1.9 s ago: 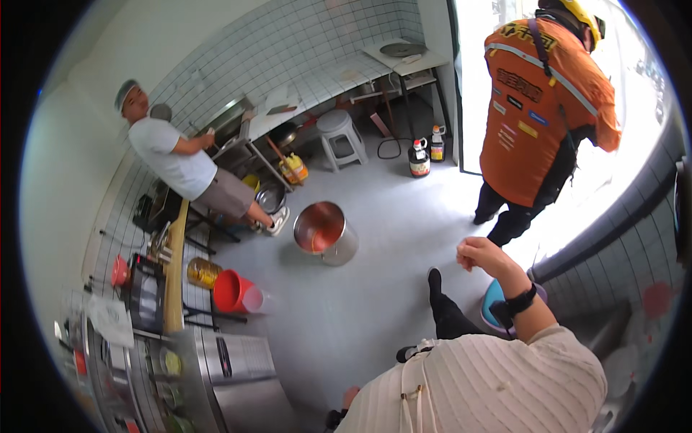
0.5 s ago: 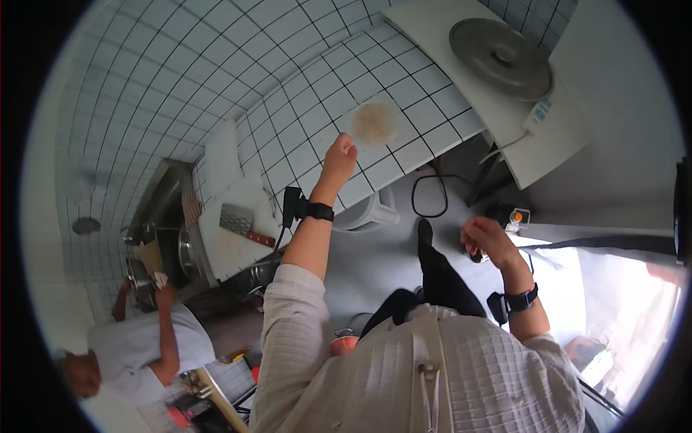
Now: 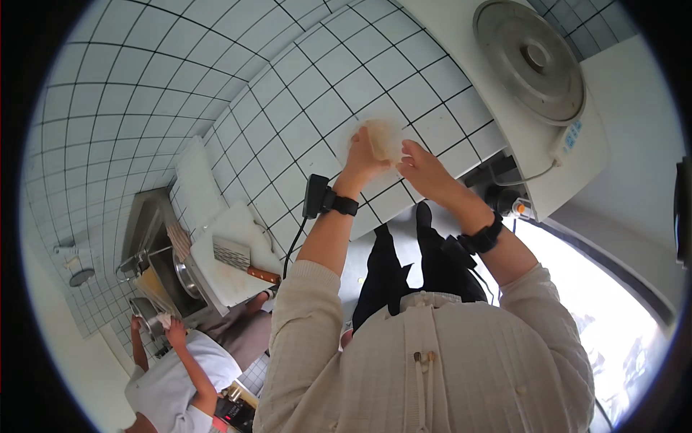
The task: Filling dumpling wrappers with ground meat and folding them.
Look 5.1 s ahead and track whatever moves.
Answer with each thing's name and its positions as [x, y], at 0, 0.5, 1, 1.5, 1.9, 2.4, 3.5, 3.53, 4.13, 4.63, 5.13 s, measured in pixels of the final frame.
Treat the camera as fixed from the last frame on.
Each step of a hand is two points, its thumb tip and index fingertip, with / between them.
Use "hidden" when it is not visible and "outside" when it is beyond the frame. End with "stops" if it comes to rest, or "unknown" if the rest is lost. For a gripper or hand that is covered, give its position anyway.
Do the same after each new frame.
pale raw shrimp: hidden [366, 148] [355, 150] [361, 153] [365, 163] [354, 168] [370, 157] [371, 156] [359, 160] hidden hidden
left hand: [388, 159]/[372, 130] [377, 152]/[370, 143] [347, 140]/[358, 145] [362, 155]/[367, 148] [371, 170]/[371, 157] [363, 165]/[363, 167] [361, 156]/[371, 151] [363, 157]/[372, 153] [356, 153]/[363, 153] [359, 143]/[360, 143] [351, 144]/[353, 144]
right hand: [400, 166]/[405, 145] [392, 157]/[395, 141] [388, 145]/[390, 137] [375, 155]/[375, 151] [384, 158]/[383, 153] [399, 152]/[392, 156] [373, 164]/[377, 162] [374, 164]/[378, 160] [406, 153]/[405, 154] [391, 173]/[387, 170] [392, 171]/[390, 170]

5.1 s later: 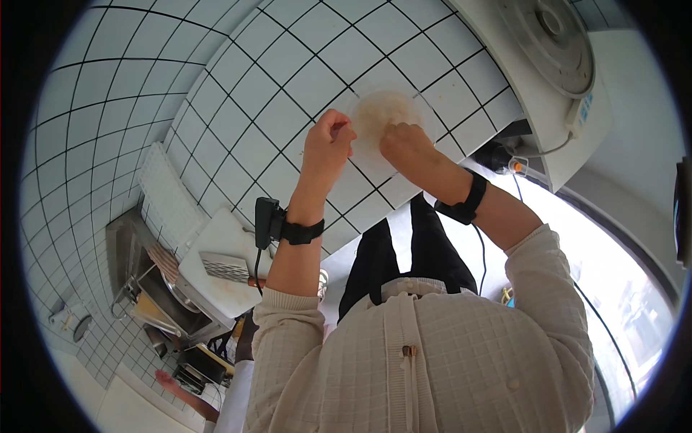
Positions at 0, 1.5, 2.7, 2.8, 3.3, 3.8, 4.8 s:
left hand: [350, 126]/[352, 125] [408, 129]/[393, 97] [394, 131]/[386, 130] [395, 130]/[384, 131] [392, 123]/[383, 129] [389, 131]/[386, 136] [382, 124]/[374, 116]
right hand: [398, 150]/[395, 149] [440, 134]/[431, 127] [427, 133]/[420, 124] [422, 135]/[417, 127] [398, 134]/[403, 136] [398, 133]/[406, 135] [401, 140]/[393, 131]

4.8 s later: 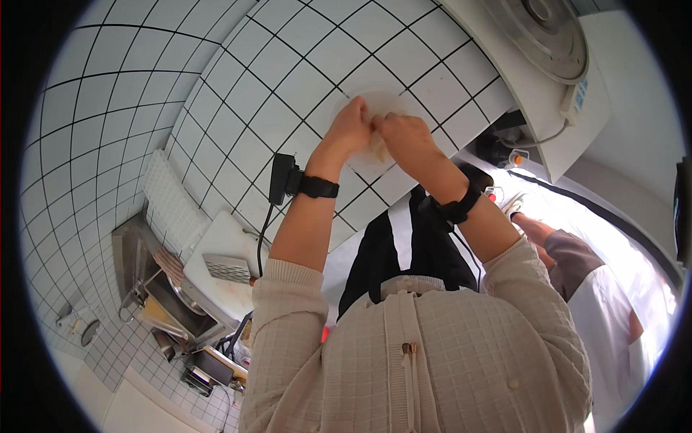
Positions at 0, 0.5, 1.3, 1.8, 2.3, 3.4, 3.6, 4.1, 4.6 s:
pale raw shrimp: hidden hidden [397, 125] [389, 131] [386, 133] [384, 139] [386, 136] [388, 143] [381, 146]
left hand: [374, 121]/[366, 114] [398, 126]/[378, 125] [394, 138]/[395, 125] [393, 144]/[388, 126] [391, 144]/[382, 129] [382, 152]/[380, 136] [382, 154]/[377, 136] [382, 156]/[385, 142] [383, 155]/[377, 142]
right hand: [392, 136]/[384, 127] [421, 117]/[413, 126] [413, 121]/[410, 114] [405, 126]/[407, 123] [402, 135]/[402, 129] [392, 154]/[396, 147] [398, 150]/[400, 138] [392, 148]/[394, 139] [392, 152]/[395, 147]

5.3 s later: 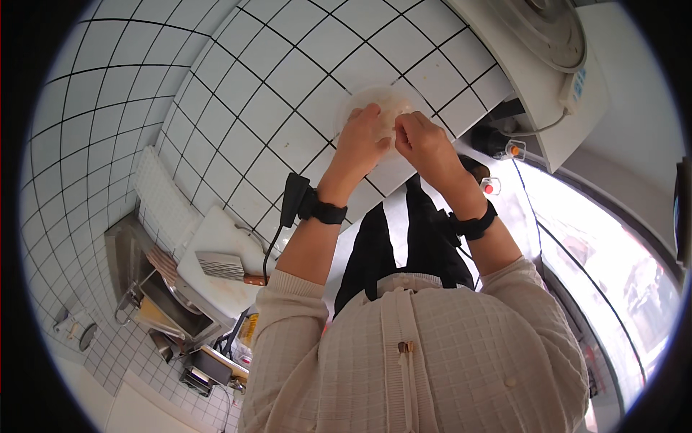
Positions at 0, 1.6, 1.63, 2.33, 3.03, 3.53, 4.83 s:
pale raw shrimp: [387, 128] [399, 120] [399, 121] [364, 100] hidden hidden hidden
left hand: [383, 134]/[378, 114] [404, 111]/[389, 114] [403, 111]/[387, 114] [368, 111]/[354, 114] [388, 135]/[389, 132] [383, 138]/[382, 137] [377, 158]/[373, 154]
right hand: [401, 134]/[403, 128] [418, 134]/[419, 127] [418, 134]/[419, 127] [447, 126]/[449, 127] [451, 134]/[442, 136] [433, 137]/[419, 131] [396, 157]/[377, 150]

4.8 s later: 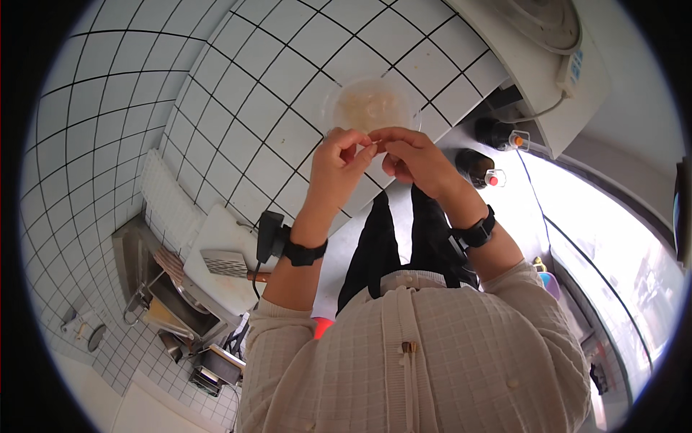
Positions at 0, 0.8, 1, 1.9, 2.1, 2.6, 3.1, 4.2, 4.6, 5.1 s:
pale raw shrimp: hidden hidden hidden [374, 118] [378, 125] [370, 137] [377, 138] hidden hidden hidden
left hand: [369, 148]/[366, 145] [382, 105]/[386, 89] [378, 108]/[381, 94] [381, 121]/[391, 118] [379, 133]/[391, 125] [371, 136]/[383, 131] [372, 150]/[384, 141] [389, 126]/[378, 114] [392, 126]/[383, 122] [387, 141]/[383, 127]
right hand: [388, 147]/[370, 141] [431, 147]/[423, 150] [435, 143]/[427, 147] [422, 137]/[413, 137] [406, 131]/[398, 120] [385, 149]/[387, 140] [393, 142]/[395, 134] [447, 140]/[430, 128] [434, 136]/[423, 133] [392, 135]/[400, 133]

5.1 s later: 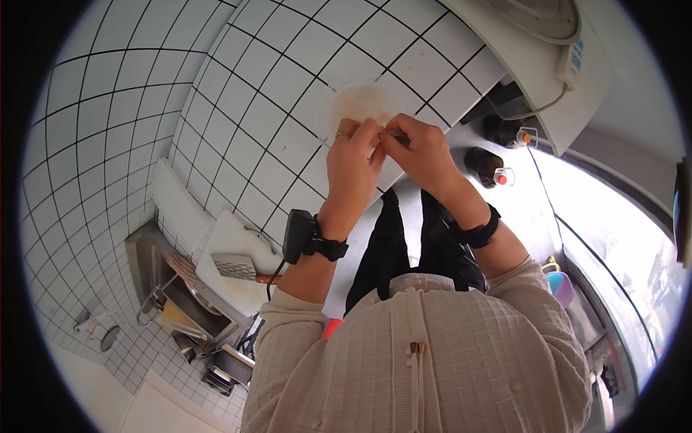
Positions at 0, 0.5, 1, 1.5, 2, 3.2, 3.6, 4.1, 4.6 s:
clear plastic bowl of shrimp: [363, 113] [363, 113] [363, 113] [363, 113] [363, 113] [363, 113] [380, 130] [376, 129] [374, 125]
left hand: [382, 145]/[377, 132] [374, 145]/[366, 129] [370, 148]/[369, 131] [375, 153]/[372, 133] [375, 150]/[374, 136] [375, 107]/[368, 112] [377, 112]/[379, 120] [383, 131]/[378, 119] [392, 103]/[401, 108]
right hand: [386, 139]/[394, 137] [382, 137]/[387, 125] [382, 139]/[383, 128] [384, 142]/[386, 131] [390, 139]/[391, 130] [433, 125]/[433, 132] [434, 133]/[433, 134] [417, 160]/[410, 153] [415, 159]/[409, 150]

